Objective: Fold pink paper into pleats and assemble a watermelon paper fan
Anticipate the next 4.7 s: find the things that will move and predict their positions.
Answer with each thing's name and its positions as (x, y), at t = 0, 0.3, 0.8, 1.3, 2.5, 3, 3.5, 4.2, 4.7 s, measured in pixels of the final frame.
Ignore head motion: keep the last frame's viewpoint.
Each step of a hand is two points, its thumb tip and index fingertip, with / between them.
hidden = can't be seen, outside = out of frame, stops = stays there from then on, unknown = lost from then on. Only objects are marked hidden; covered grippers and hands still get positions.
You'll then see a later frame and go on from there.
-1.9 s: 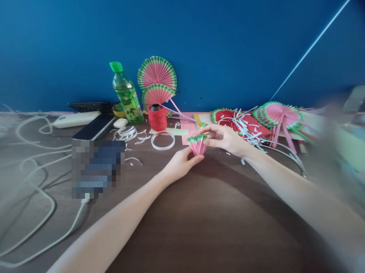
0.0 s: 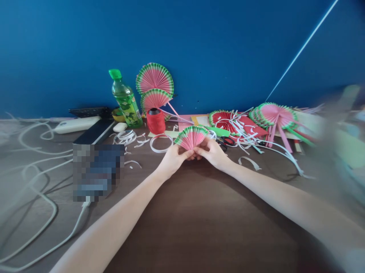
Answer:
small pink and green pleated paper fan: (192, 137) (192, 134) (194, 133) (198, 132) (196, 114) (188, 127) stops
left hand: (196, 151)/(195, 152) (189, 144)/(189, 146) (181, 138)/(177, 139) (166, 131)/(165, 132) (168, 145)/(171, 140) (168, 146)/(172, 143) stops
right hand: (191, 150)/(194, 147) (194, 146)/(194, 148) (198, 141)/(198, 143) (203, 136)/(202, 142) (201, 116)/(197, 120) (202, 139)/(198, 137) (205, 141)/(198, 140) (211, 136)/(203, 137) (206, 138)/(204, 136)

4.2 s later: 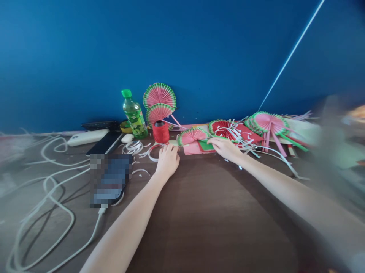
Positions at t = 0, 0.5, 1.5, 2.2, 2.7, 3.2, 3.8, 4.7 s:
left hand: (176, 155)/(179, 153) (175, 155)/(179, 152) (176, 154)/(179, 152) (176, 155)/(179, 153) (179, 154)/(183, 152) (207, 159)/(207, 148) (207, 155)/(208, 149) unknown
right hand: (213, 143)/(206, 145) (208, 146)/(207, 144) (209, 142)/(202, 141) (203, 143)/(204, 147) (204, 135)/(205, 138) (204, 134)/(204, 139) (205, 134)/(205, 138) (195, 156)/(197, 161)

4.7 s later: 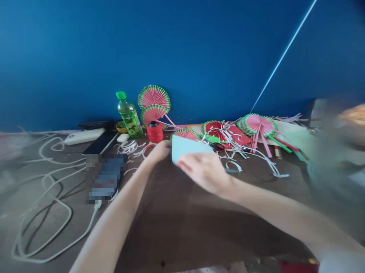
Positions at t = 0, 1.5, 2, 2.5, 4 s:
light blue paper sheet: (189, 150) (178, 182) (177, 181) (180, 179) (184, 178)
curled white paper scrap: (233, 165) hidden (279, 197) hidden (307, 234)
right hand: (179, 161)/(182, 164) (225, 169)/(222, 156) (279, 220)/(263, 201) unknown

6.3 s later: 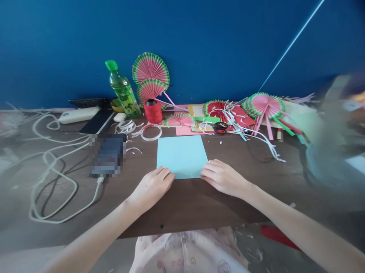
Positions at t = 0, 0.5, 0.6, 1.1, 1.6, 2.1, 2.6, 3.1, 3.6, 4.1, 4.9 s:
left hand: (170, 178)/(169, 183) (171, 172)/(171, 176) (171, 172)/(172, 176) (176, 180)/(182, 178) (161, 187)/(177, 176) (165, 179)/(164, 182) (166, 170)/(165, 175) (164, 171)/(165, 173) (174, 183)/(183, 173) (168, 179)/(171, 181) (164, 171)/(168, 174)
right hand: (202, 176)/(204, 179) (199, 170)/(202, 175) (199, 171)/(202, 175) (199, 174)/(188, 173) (207, 181)/(195, 175) (212, 177)/(209, 178) (208, 169)/(211, 173) (207, 169)/(207, 168) (200, 179)/(186, 175) (211, 173)/(207, 174) (206, 164)/(208, 168)

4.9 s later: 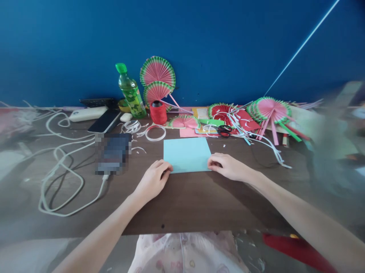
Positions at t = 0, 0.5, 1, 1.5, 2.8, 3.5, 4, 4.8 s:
left hand: (167, 171)/(171, 174) (168, 175)/(169, 178) (169, 170)/(170, 173) (167, 169)/(170, 171) (169, 167)/(167, 172) (168, 167)/(167, 170) (174, 173)/(186, 168) (171, 167)/(172, 171)
right hand: (209, 166)/(211, 170) (209, 167)/(206, 171) (206, 167)/(205, 170) (204, 166)/(207, 167) (208, 163)/(214, 166) (206, 164)/(208, 163) (206, 165)/(189, 167) (206, 164)/(208, 168)

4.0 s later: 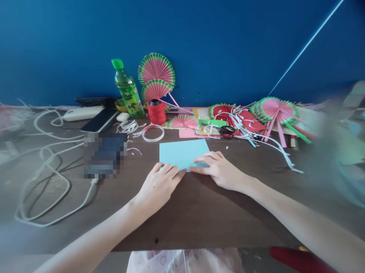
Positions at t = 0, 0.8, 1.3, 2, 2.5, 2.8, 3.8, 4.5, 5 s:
light blue paper sheet: (184, 154) (185, 156) (185, 155) (184, 155) (185, 156) (184, 156) (190, 152) stops
left hand: (171, 178)/(185, 171) (168, 170)/(168, 174) (167, 167)/(169, 171) (167, 170)/(167, 175) (167, 166)/(170, 169) (172, 167)/(169, 170) (181, 159)/(182, 163) (178, 164)/(182, 167) (177, 159)/(180, 163)
right hand: (207, 168)/(188, 171) (207, 167)/(210, 171) (206, 165)/(211, 167) (205, 164)/(208, 167) (204, 164)/(209, 167) (204, 164)/(206, 165) (204, 159)/(205, 162) (202, 165)/(195, 164) (202, 161)/(202, 163)

